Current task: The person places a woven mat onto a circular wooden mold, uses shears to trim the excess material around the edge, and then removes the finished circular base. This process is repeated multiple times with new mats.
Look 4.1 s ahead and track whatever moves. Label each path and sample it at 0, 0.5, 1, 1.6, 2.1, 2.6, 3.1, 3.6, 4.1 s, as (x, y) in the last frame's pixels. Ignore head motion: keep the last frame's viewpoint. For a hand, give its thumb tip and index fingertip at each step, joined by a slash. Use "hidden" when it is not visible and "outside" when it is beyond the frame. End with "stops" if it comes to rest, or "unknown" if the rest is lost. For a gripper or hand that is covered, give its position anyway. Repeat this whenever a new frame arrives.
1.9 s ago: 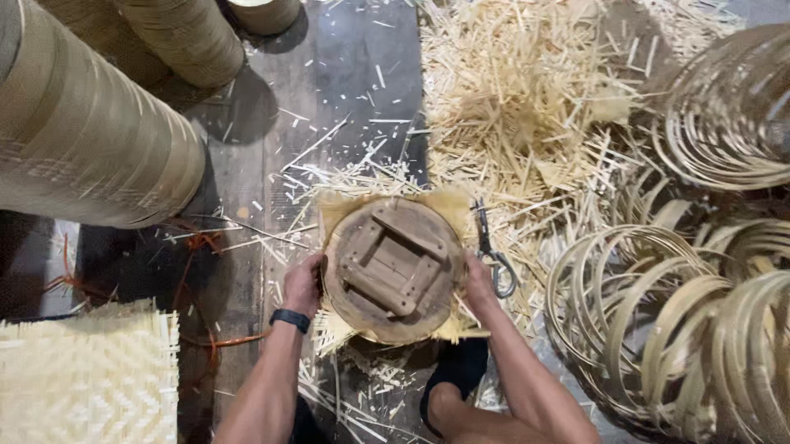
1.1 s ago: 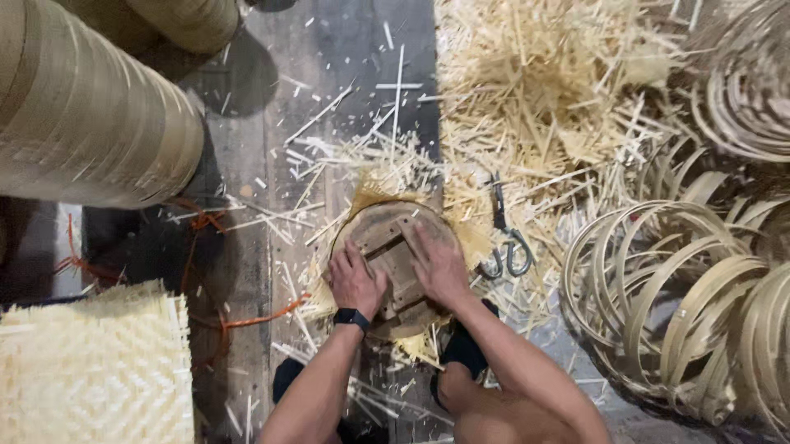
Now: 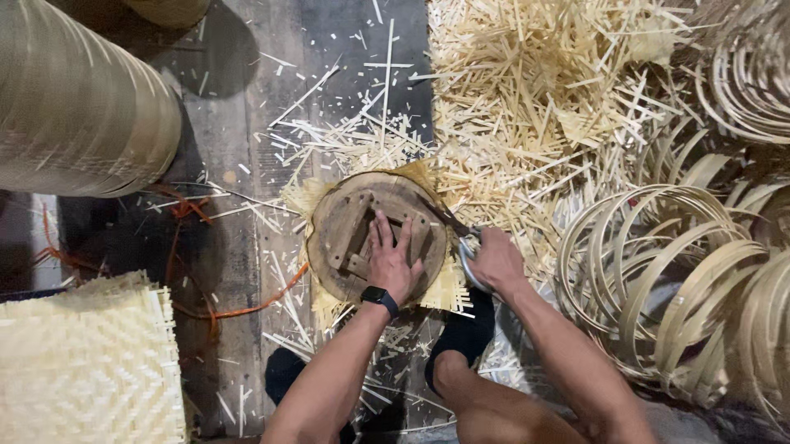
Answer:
round wooden mold: (377, 241) (379, 240) (380, 244) (380, 248) (381, 247) (382, 249) (382, 256) (369, 252) (369, 258)
metal shears: (463, 234) (460, 217) (480, 234) (489, 229) (468, 224) (459, 217) (449, 212) (445, 213) (436, 212)
woven bamboo mat with hoop rim: (377, 244) (379, 244) (380, 247) (380, 248) (381, 248) (382, 251) (382, 256) (369, 252) (369, 258)
left hand: (420, 264)/(409, 216) (413, 274)/(414, 225) (391, 290)/(418, 249) (427, 275)/(390, 234) (408, 301)/(402, 248) (398, 308)/(404, 258) (378, 304)/(402, 267) (420, 277)/(390, 220) (408, 281)/(390, 231)
right hand: (464, 247)/(486, 244) (475, 232)/(482, 221) (486, 239)/(492, 229) (488, 242)/(502, 223) (473, 236)/(486, 222) (464, 233)/(483, 217) (459, 225)/(475, 208) (454, 230)/(474, 210) (447, 229)/(463, 206)

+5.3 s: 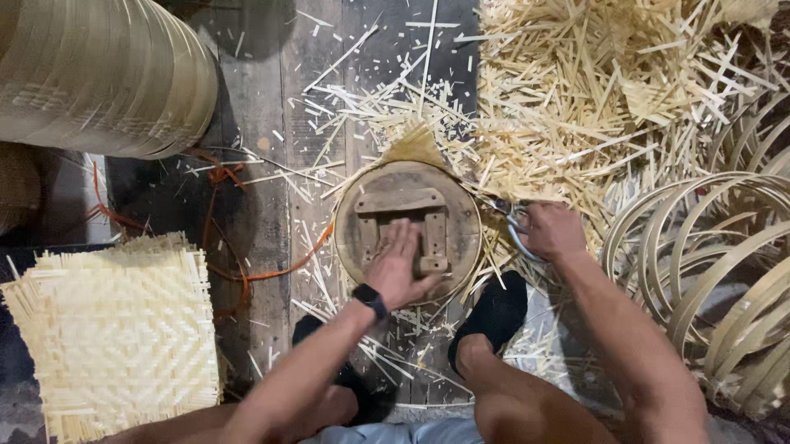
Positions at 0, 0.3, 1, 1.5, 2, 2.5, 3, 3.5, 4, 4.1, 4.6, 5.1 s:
round wooden mold: (407, 228) (405, 229) (415, 236) (419, 242) (418, 245) (420, 252) (436, 259) (423, 249) (416, 246) (414, 247) (421, 210) (413, 211)
metal shears: (505, 210) (480, 198) (509, 209) (500, 204) (492, 201) (563, 189) (555, 197) stops
woven bamboo mat with hoop rim: (407, 228) (405, 229) (415, 236) (419, 242) (418, 245) (420, 252) (437, 259) (424, 249) (415, 246) (413, 247) (420, 210) (410, 213)
left hand: (431, 277)/(420, 226) (449, 263)/(418, 221) (426, 291)/(429, 242) (413, 276)/(431, 253) (403, 294)/(430, 265) (435, 231)/(438, 219) (458, 200)/(455, 188) (372, 205)/(362, 207) (351, 247)/(348, 255) (351, 247)/(346, 257) (390, 271)/(385, 275) (378, 254)/(377, 257)
right hand: (511, 227)/(530, 220) (490, 214)/(514, 202) (510, 225)/(528, 216) (499, 217)/(522, 201) (504, 217)/(527, 209) (554, 217)/(588, 210) (492, 247)/(495, 251) (486, 262)/(487, 261) (480, 262)/(482, 263) (480, 260)/(481, 261) (481, 255)/(483, 254) (471, 239)/(490, 224)

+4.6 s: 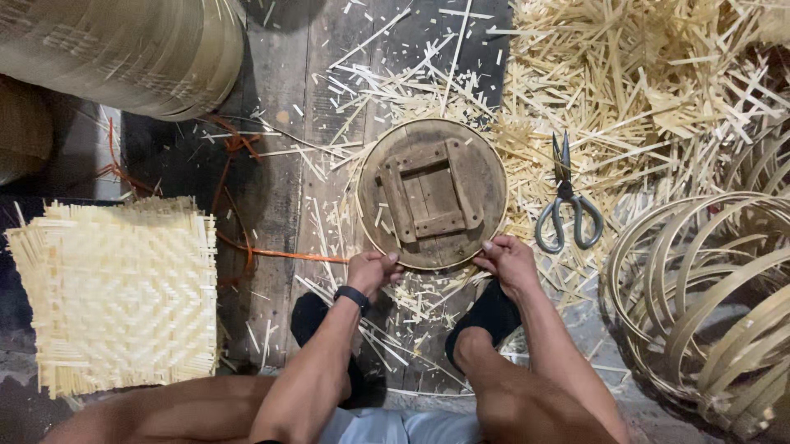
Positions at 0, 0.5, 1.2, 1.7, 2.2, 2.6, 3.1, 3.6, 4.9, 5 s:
round wooden mold: (431, 192) (425, 192) (489, 227) (419, 193) (424, 188) (427, 184) (427, 184) (427, 184) hidden hidden
woven bamboo mat with hoop rim: (431, 192) (424, 193) (424, 155) (381, 181) (407, 187) outside outside hidden hidden hidden
woven bamboo mat: (121, 294) (121, 294) (121, 294) (121, 294) (121, 294) (121, 294) (121, 294) (121, 294) (439, 182) (436, 183)
left hand: (394, 253)/(389, 257) (385, 234)/(383, 237) (381, 173)/(374, 142) (297, 127)/(304, 138) (470, 260)/(475, 226) (289, 134)/(305, 117) outside outside (389, 222)/(386, 210) (361, 191)/(334, 177)
right hand: (487, 243)/(489, 242) (481, 225)/(501, 210) (554, 233)/(519, 203) (499, 227)/(461, 218) (482, 270)/(484, 268) (489, 258)/(489, 256) (495, 253)/(497, 251) (493, 254)/(494, 253) (512, 208)/(523, 206) (509, 208)/(519, 203)

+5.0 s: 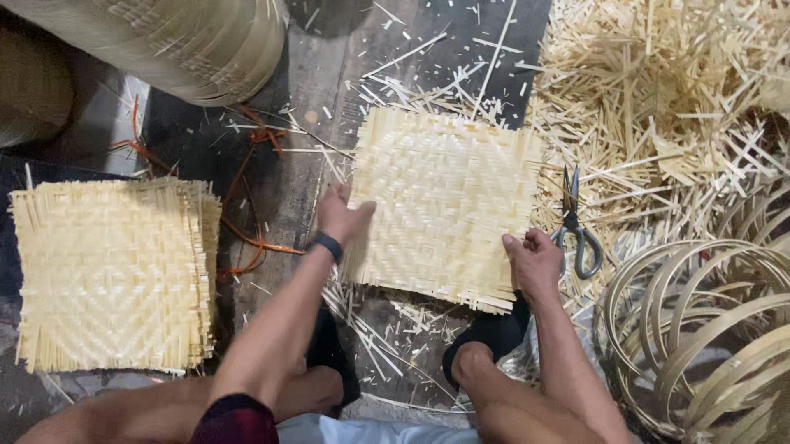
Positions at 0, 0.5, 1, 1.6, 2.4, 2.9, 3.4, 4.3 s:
woven bamboo mat: (442, 207) (438, 198) (445, 200) (435, 202) (447, 191) stops
thin bamboo hoop: hidden hidden hidden hidden outside outside (532, 401) (519, 297)
left hand: (371, 206)/(346, 189) (371, 211)/(362, 207) (384, 222)/(377, 226) (367, 204)/(354, 196) (521, 253)/(537, 226) (490, 214)/(535, 287) (476, 202)/(454, 279) (450, 199)/(447, 236)
right hand: (507, 239)/(516, 236) (430, 247)/(436, 210) (432, 251)/(442, 216) (707, 315)/(766, 308) outside (525, 281)/(616, 296) (480, 257)/(521, 266) (592, 183)/(614, 228)

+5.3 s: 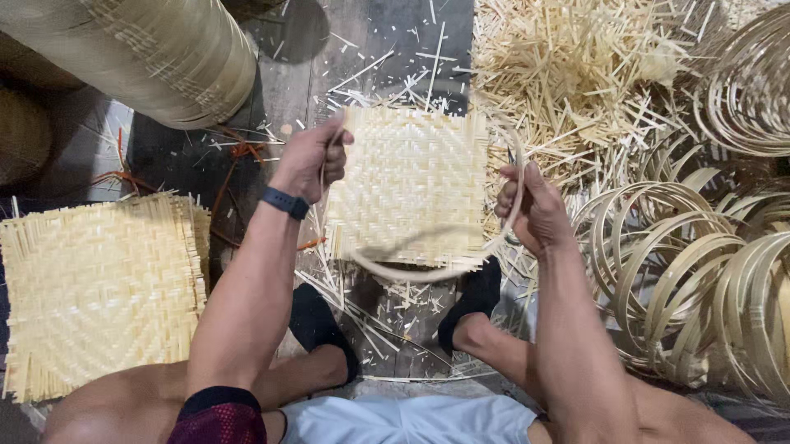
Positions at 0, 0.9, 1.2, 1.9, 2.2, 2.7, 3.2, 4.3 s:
thin bamboo hoop: (422, 195) (406, 185) (408, 185) (406, 188) (405, 181) (410, 188) (405, 190) (411, 198)
left hand: (339, 112)/(343, 143) (339, 192)/(334, 186) (342, 191)/(337, 184) (341, 189)/(338, 185) (359, 156)/(347, 140) (404, 121)/(404, 123) (401, 135)/(410, 132) (407, 125)/(392, 127)
right hand: (533, 169)/(507, 180) (472, 188)/(477, 184) (473, 189)/(478, 185) (472, 192)/(476, 190) (430, 207)/(449, 182) (378, 262)/(378, 221) (420, 145)/(420, 122) (447, 125)/(452, 124)

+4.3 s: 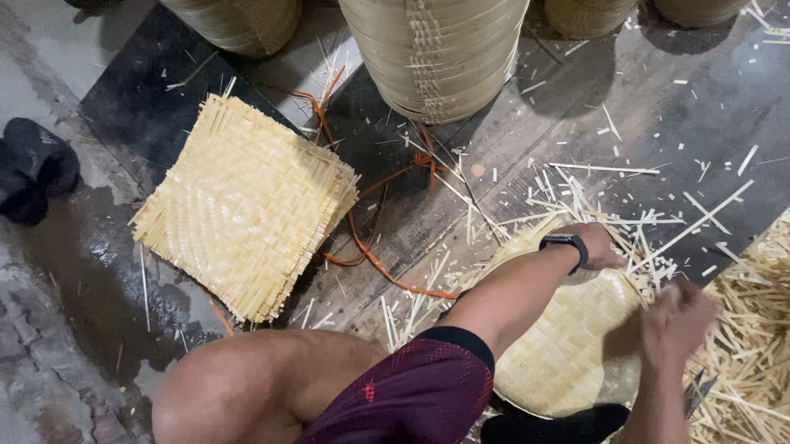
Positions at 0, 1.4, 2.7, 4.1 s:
round wooden mold: hidden hidden (559, 357) (544, 341)
metal shears: (691, 401) (691, 401) (691, 401) outside
woven bamboo mat: (562, 327) (594, 319) (557, 351) (531, 336)
thin bamboo hoop: (562, 331) (594, 332) (559, 357) (544, 341)
left hand: (623, 265)/(600, 247) (532, 270)/(518, 264) (548, 361)/(520, 293) (569, 391)/(591, 349)
right hand: (670, 299)/(673, 295) outside (587, 362)/(628, 337) outside

